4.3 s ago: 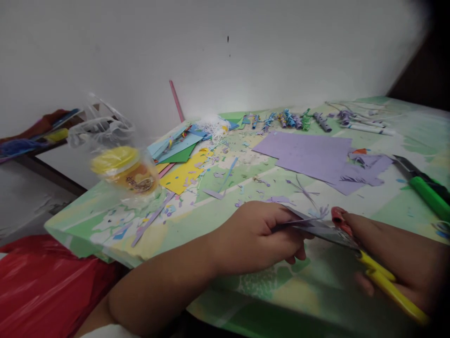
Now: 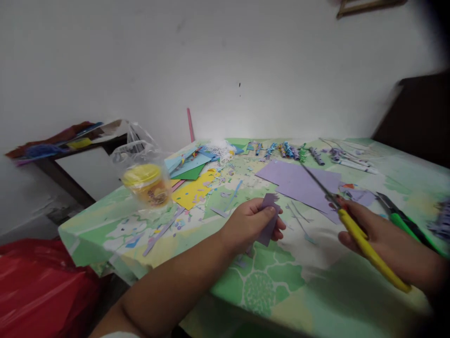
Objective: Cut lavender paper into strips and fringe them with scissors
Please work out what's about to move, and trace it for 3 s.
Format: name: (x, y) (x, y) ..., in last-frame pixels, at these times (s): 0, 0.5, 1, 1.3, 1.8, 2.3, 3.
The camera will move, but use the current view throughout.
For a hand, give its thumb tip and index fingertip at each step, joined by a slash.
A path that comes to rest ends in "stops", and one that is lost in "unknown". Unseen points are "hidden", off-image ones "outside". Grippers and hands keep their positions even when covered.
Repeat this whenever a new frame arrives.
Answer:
scissors with red and yellow handles: hidden (333, 241) (332, 249) (331, 252) (331, 256) (330, 255) hidden
small lavender paper strip: (268, 219) (275, 221) (283, 221) (283, 226) (285, 230) (285, 232) (288, 233)
left hand: (281, 207)/(278, 213) (289, 211)/(284, 221) (290, 231)/(292, 243) (286, 237)/(291, 247) (286, 241)/(291, 253) (294, 246)/(295, 254) (292, 245)/(295, 258)

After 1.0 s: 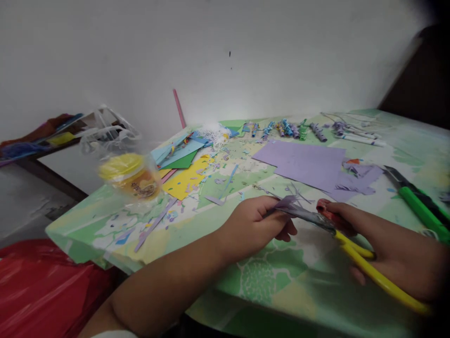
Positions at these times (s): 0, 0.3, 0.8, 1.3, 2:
small lavender paper strip: (283, 206) (283, 211) (285, 215) (285, 219) (289, 219)
left hand: (291, 216)/(293, 230) (286, 224)/(292, 234) (287, 229)/(293, 241) (296, 234)/(297, 243) (293, 233)/(298, 247)
right hand: (334, 262)/(314, 210) (332, 271)/(311, 213) (330, 275)/(310, 211) (328, 274)/(314, 211) unknown

